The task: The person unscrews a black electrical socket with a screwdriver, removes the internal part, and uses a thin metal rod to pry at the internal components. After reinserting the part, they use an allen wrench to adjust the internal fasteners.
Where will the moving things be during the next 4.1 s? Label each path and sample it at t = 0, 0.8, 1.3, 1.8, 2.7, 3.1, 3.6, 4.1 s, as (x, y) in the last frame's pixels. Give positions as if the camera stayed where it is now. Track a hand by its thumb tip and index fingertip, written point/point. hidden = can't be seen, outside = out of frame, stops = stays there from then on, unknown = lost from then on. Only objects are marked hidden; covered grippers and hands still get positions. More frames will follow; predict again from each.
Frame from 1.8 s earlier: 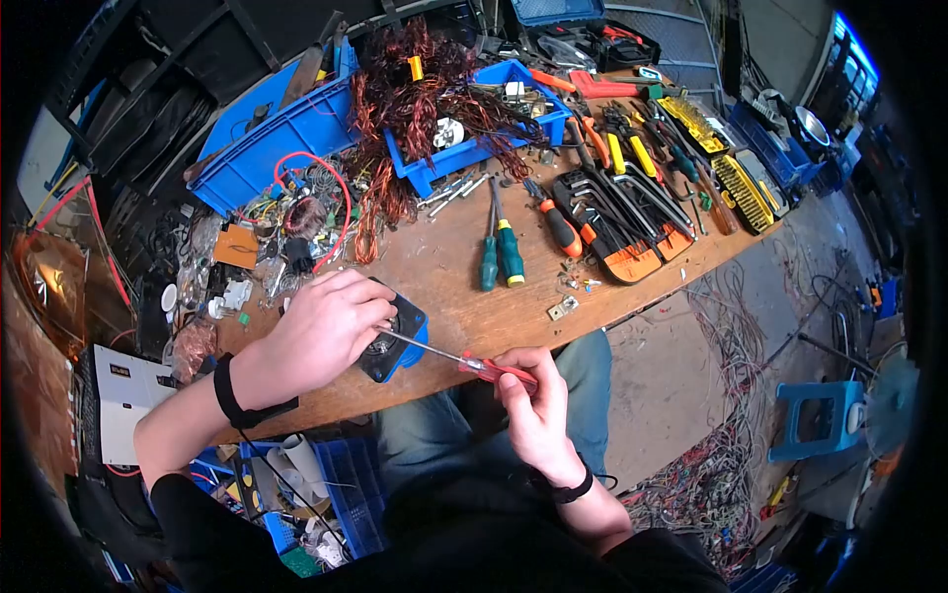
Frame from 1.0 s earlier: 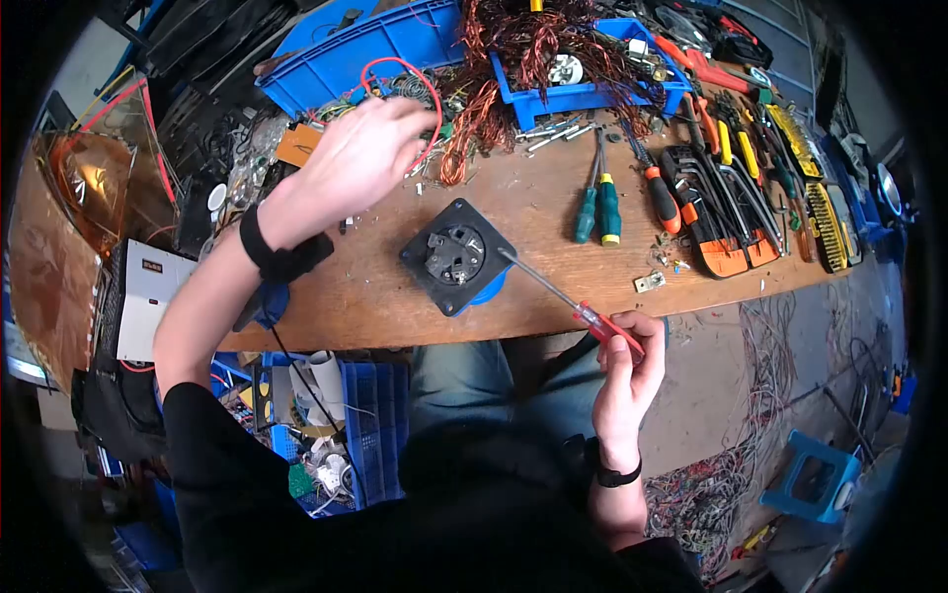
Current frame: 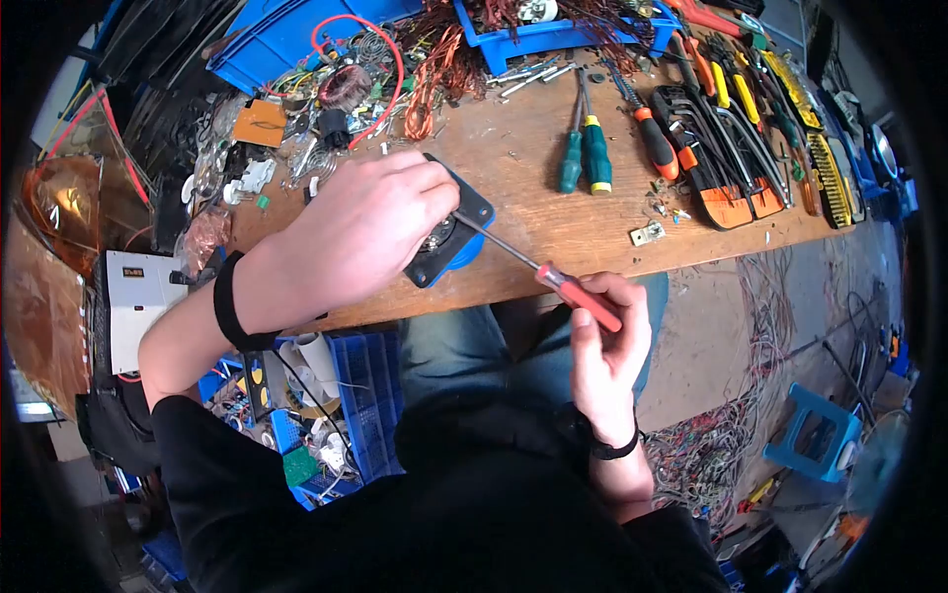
right hand: (573, 300)/(589, 277) (578, 296)/(597, 276) (597, 293)/(604, 278) (594, 292)/(602, 278) (592, 286)/(600, 273) (582, 291)/(595, 278) (596, 288)/(597, 275) (595, 287)/(596, 281)

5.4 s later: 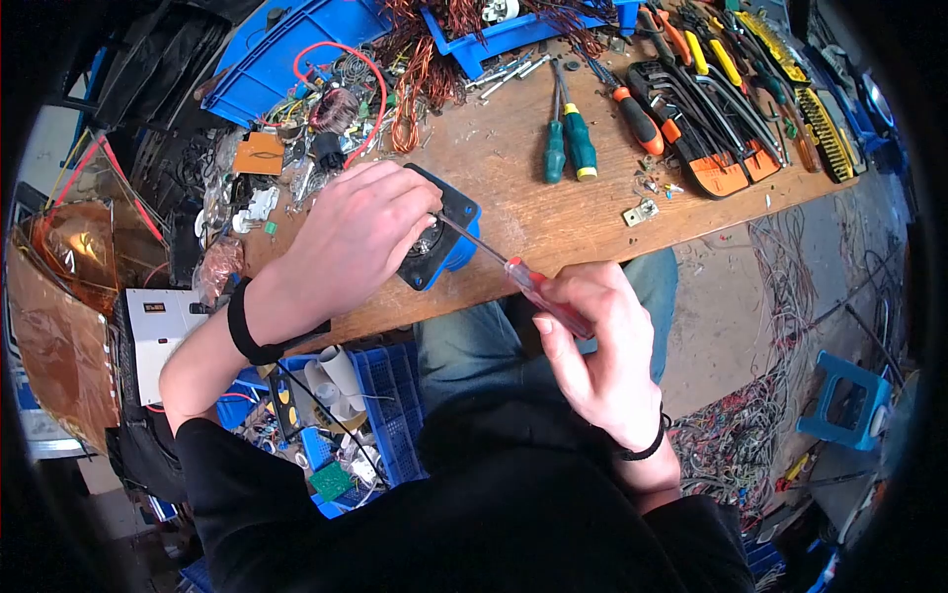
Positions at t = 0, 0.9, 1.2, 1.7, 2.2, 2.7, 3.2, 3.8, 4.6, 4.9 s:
red-handled screwdriver: (511, 267) (545, 252) (536, 248) (535, 252) (533, 253) (529, 259) (530, 256) (579, 245) (558, 228) (517, 124)
black and blue electrical socket: (431, 230) (426, 228) (429, 228) (431, 229) (432, 229) (434, 229) (437, 228) (422, 232) (410, 222) (418, 222)
left hand: (423, 223)/(425, 207) (418, 228)/(432, 207) (423, 226)/(433, 208) (423, 223)/(433, 205) (422, 223)/(432, 208) (425, 223)/(432, 206) (424, 222)/(428, 208) (407, 179)/(403, 161) (403, 224)/(407, 190) (412, 212)/(411, 197)
right hand: (535, 318)/(551, 292) (600, 282)/(608, 260) (588, 277)/(596, 255) (587, 284)/(597, 260) (578, 280)/(587, 262) (579, 279)/(584, 268) (565, 284)/(585, 263) (636, 273)/(633, 254) (601, 249)/(620, 224) (555, 52)/(541, 48)

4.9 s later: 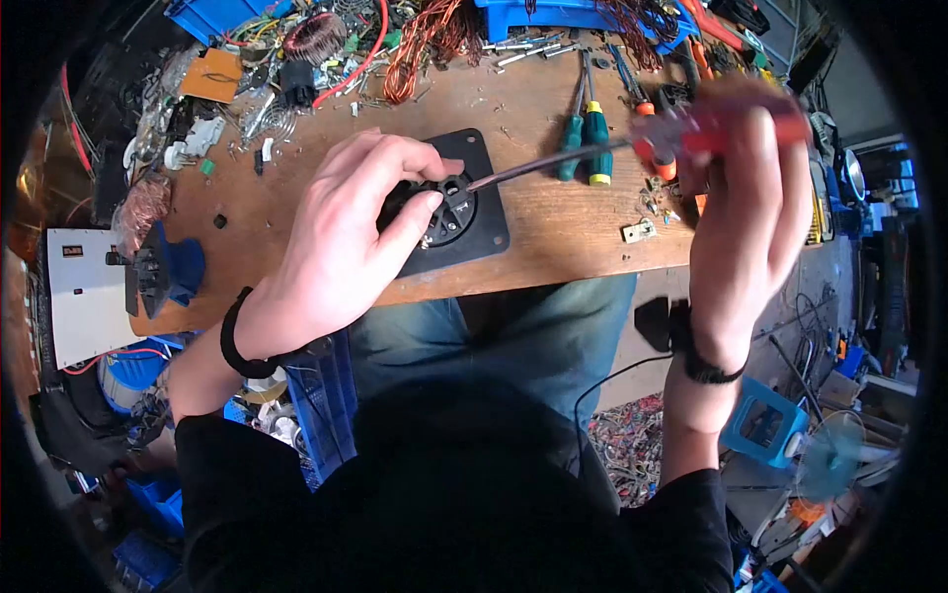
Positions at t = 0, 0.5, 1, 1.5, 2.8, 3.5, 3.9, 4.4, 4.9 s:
red-handled screwdriver: (637, 138) (483, 133) (453, 106) (564, 144) (378, 97) (390, 134) (416, 109) (427, 73) (416, 79)
black and blue electrical socket: (441, 203) (442, 206) (445, 207) (452, 209) (464, 218) stops
green-handled screwdriver: (573, 127) (573, 127) (573, 127) (573, 127) (573, 127) (573, 127) (573, 127) (571, 129) (679, 134)
left hand: (426, 185)/(430, 165) (461, 243)/(449, 168) (460, 233)/(461, 203) (452, 230)/(452, 170) (393, 121)/(412, 70) (412, 157)/(432, 118) (397, 61)/(453, 29) (388, 33)/(475, 41) (407, 48)/(477, 59)
right hand: (737, 103)/(695, 74) (483, 31)/(515, 34) (390, 19)/(463, 39) (655, 85)/(632, 65) (629, 213)/(634, 196) (621, 188)/(636, 168) (630, 169)/(645, 153) (596, 184)/(583, 134) (721, 146)/(733, 104)

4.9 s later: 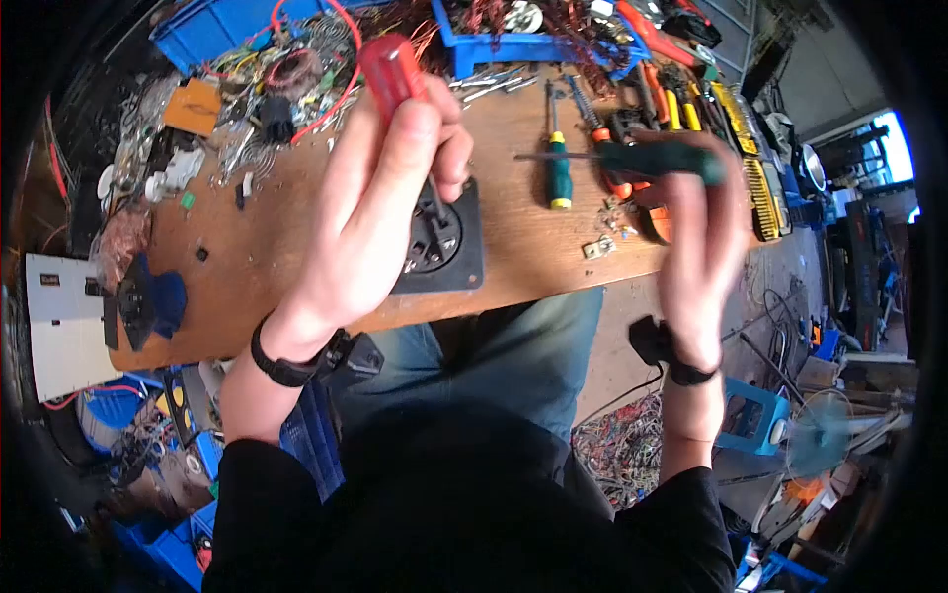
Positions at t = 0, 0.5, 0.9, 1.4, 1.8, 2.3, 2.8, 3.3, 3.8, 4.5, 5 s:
red-handled screwdriver: (409, 126) (431, 143) (417, 169) (428, 124) (447, 130) (400, 131) (398, 119) (412, 101) (384, 89) (314, 148) (335, 175)
black and blue electrical socket: (434, 237) (434, 237) (434, 237) (434, 237) (434, 237) (434, 237) (434, 237) (466, 237) (471, 221) (455, 213) (455, 213)
green-handled screwdriver: (630, 157) (619, 228) (604, 227) (589, 262) (555, 198) (535, 199) (501, 152) (505, 118) (480, 105) (528, 98) (539, 174)
left hand: (405, 101)/(457, 107) (417, 111)/(490, 98) (369, 108)/(493, 84) (422, 126)/(478, 125) (441, 146)/(484, 122) (400, 162)/(432, 103) (378, 144)/(410, 91) (415, 127)/(452, 105) (412, 112)/(431, 64) (294, 145)/(328, 81) (311, 179)/(315, 124)
right hand: (665, 165)/(675, 127) (689, 266)/(665, 166) (662, 253)/(654, 170) (615, 326)/(649, 202) (505, 234)/(525, 146) (472, 247)/(492, 174) (466, 144)/(496, 110) (455, 141)/(501, 102) (427, 110)/(487, 100) (505, 139)/(537, 105) (546, 184)/(535, 156)

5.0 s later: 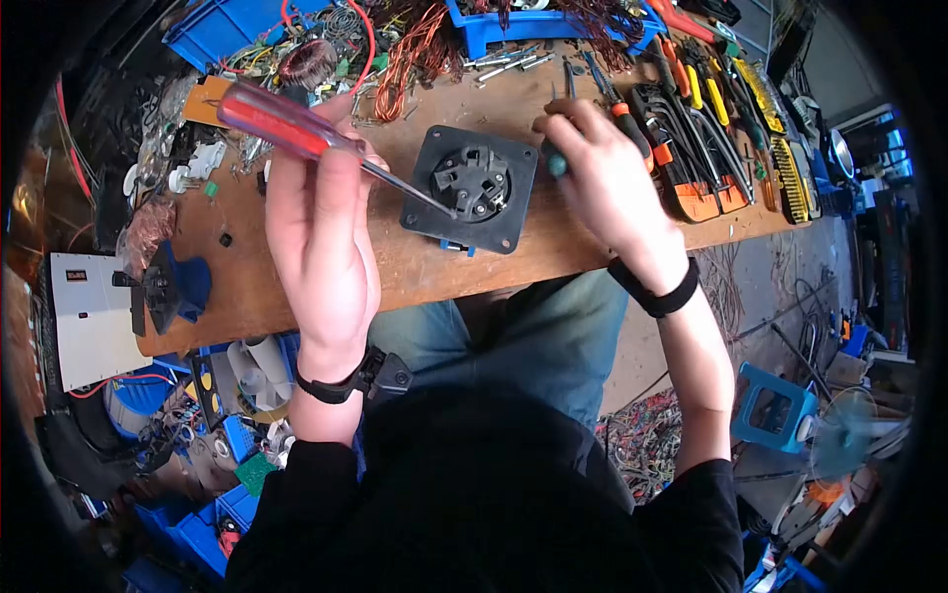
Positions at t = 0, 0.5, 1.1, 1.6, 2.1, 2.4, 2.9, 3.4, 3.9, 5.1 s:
red-handled screwdriver: (338, 150) (532, 118) (568, 288) (602, 303) (589, 291) (579, 296) (574, 297) (584, 287) (589, 285) (581, 286)
black and blue electrical socket: (470, 188) (470, 188) (470, 188) (482, 191) (488, 193) stops
left hand: (312, 154)/(319, 104) (574, 188)/(561, 93) (551, 323)/(587, 290) (481, 216)/(507, 196) (490, 213)/(505, 196) (489, 213)/(504, 197) (491, 213)/(502, 196) (496, 213)/(500, 200) (496, 215)/(505, 202) (495, 224)/(517, 206)
right hand: (562, 158)/(549, 129) (549, 219)/(555, 135) (562, 370)/(585, 273) (648, 337)/(628, 308) (625, 324)/(619, 300) (608, 337)/(607, 308) (607, 333)/(615, 316) (633, 328)/(628, 306) (641, 325)/(638, 308) (610, 321)/(619, 299)

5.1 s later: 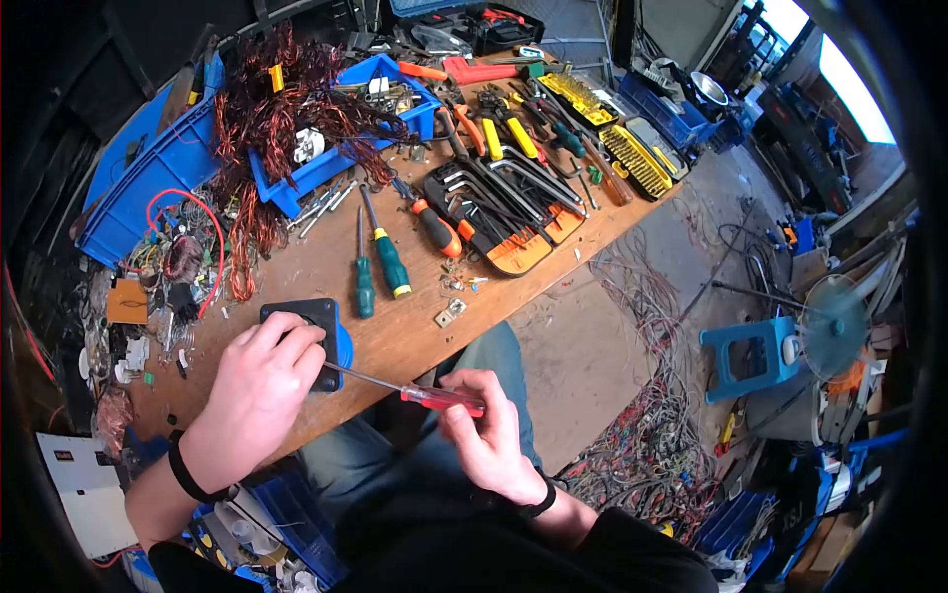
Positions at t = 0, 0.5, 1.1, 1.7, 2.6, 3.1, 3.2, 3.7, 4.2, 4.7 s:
red-handled screwdriver: (403, 390) (400, 400) (393, 397) (400, 387) (401, 384) (399, 386) (399, 382) (399, 375) (400, 374) (404, 367)
right hand: (440, 408)/(445, 386) (444, 421)/(435, 399) (431, 418)/(428, 395) (443, 404)/(437, 390) (447, 396)/(435, 386) (436, 390)/(437, 379) (439, 390)/(441, 377) (443, 375)/(442, 364) (447, 374)/(443, 367) (445, 374)/(450, 363)

